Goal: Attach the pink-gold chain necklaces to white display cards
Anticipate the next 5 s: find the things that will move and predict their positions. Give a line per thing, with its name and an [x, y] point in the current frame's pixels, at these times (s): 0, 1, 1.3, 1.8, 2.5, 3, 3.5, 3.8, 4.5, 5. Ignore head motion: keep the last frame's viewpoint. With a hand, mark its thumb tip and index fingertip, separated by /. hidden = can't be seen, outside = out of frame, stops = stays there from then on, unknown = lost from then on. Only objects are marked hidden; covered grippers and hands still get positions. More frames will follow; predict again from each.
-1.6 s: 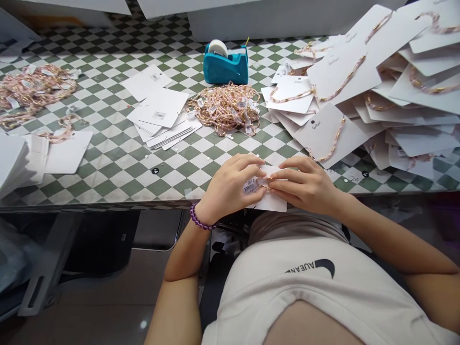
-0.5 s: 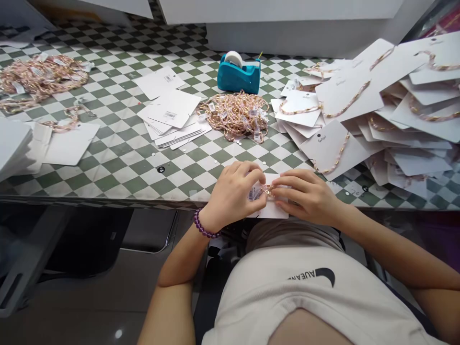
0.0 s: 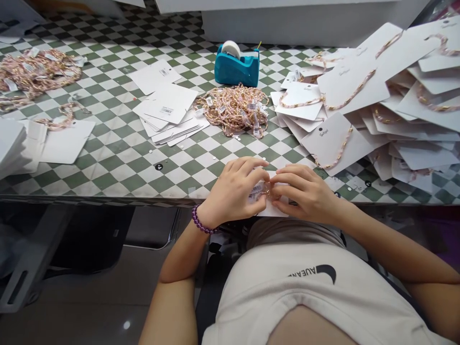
left hand: [263, 193]/[267, 183] [263, 192]/[265, 185] [262, 192]/[262, 189] [263, 191]/[262, 189] [265, 206]/[264, 186] [259, 207]/[250, 203] [263, 210]/[262, 216] [256, 197]/[256, 198] [260, 201]/[254, 202] [258, 191]/[257, 191]

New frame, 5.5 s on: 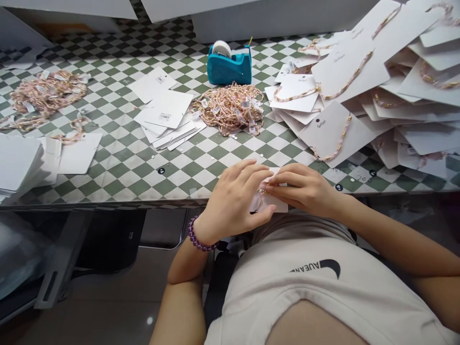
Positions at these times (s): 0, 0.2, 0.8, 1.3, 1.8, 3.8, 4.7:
left hand: [262, 195]/[268, 180] [263, 193]/[265, 183] [262, 186]/[262, 187] stops
right hand: [275, 193]/[266, 192] [275, 193]/[267, 192] [275, 192]/[267, 188] [244, 50]/[244, 51] [233, 47]/[243, 53] [286, 187]/[288, 179] [274, 189]/[281, 195]

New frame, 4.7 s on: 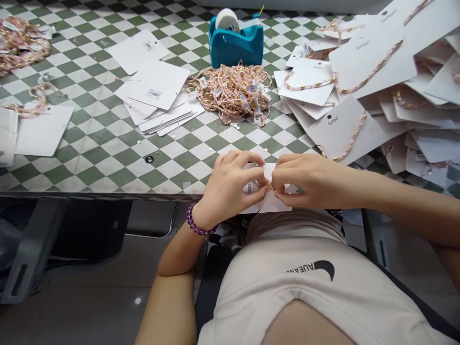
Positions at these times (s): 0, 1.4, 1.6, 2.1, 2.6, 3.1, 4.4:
right hand: [279, 190]/[287, 197] [270, 185]/[270, 183] [271, 186]/[270, 183] [273, 185]/[271, 183] [270, 187]/[269, 181] [272, 180]/[275, 184] [269, 188]/[264, 177]

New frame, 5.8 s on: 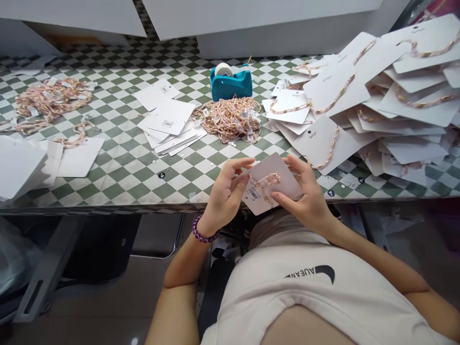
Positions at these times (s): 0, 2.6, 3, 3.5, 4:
white display card: [269, 184] [350, 108] stops
pink-gold chain necklace: [267, 183] [340, 92] stops
white display card: [171, 116] [165, 114] [247, 156] [245, 163] [244, 153]
left hand: [247, 177]/[253, 162] [174, 122]/[175, 121] [222, 140]/[219, 162] [214, 146]/[218, 165] [221, 165]/[222, 132]
right hand: [274, 192]/[279, 163] [261, 136]/[254, 123] [256, 154]/[256, 146] [262, 166]/[264, 159] [266, 157]/[264, 152]

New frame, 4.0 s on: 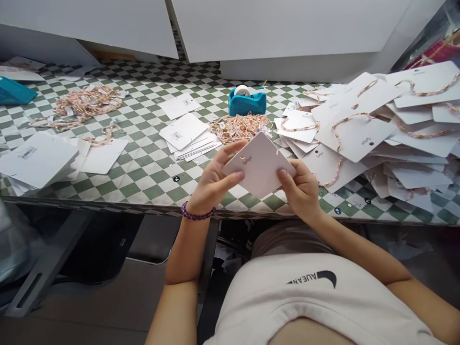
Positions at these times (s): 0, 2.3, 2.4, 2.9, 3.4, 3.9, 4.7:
white display card: [259, 166] [259, 174] [254, 174] [260, 203] [273, 203] [273, 202] [266, 158]
pink-gold chain necklace: hidden hidden outside [307, 109] [289, 171] [288, 171] [332, 103]
left hand: [241, 175]/[242, 146] [254, 135]/[245, 124] [248, 142]/[242, 131] [281, 154]/[282, 164] [285, 148]/[293, 162] [281, 148]/[285, 159] [249, 145]/[245, 140]

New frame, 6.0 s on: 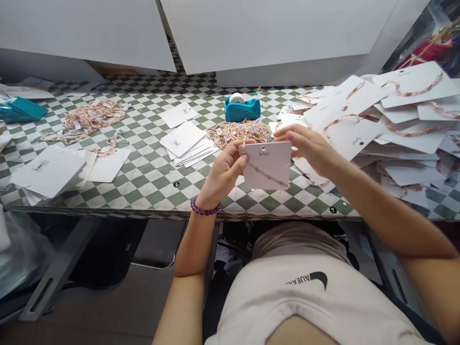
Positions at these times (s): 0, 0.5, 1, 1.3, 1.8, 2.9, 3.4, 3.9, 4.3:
white display card: [267, 166] [275, 170] [275, 173] [276, 172] [275, 175] [277, 185] [281, 173] [258, 147] [256, 155]
pink-gold chain necklace: [264, 174] [255, 184] [256, 181] [258, 182] [251, 187] [246, 190] [253, 185] [241, 189] [275, 166]
left hand: [250, 154]/[254, 144] [254, 159]/[254, 138] [255, 159]/[257, 142] [259, 161]/[257, 143] [256, 166]/[255, 148] [249, 158]/[254, 149] unknown
right hand: [278, 131]/[271, 137] [278, 179]/[282, 161] [278, 184]/[285, 168] [279, 183]/[288, 167] [277, 187]/[286, 170] [274, 199]/[281, 189] [284, 186]/[293, 171] [253, 219]/[239, 197] [303, 175]/[295, 169]

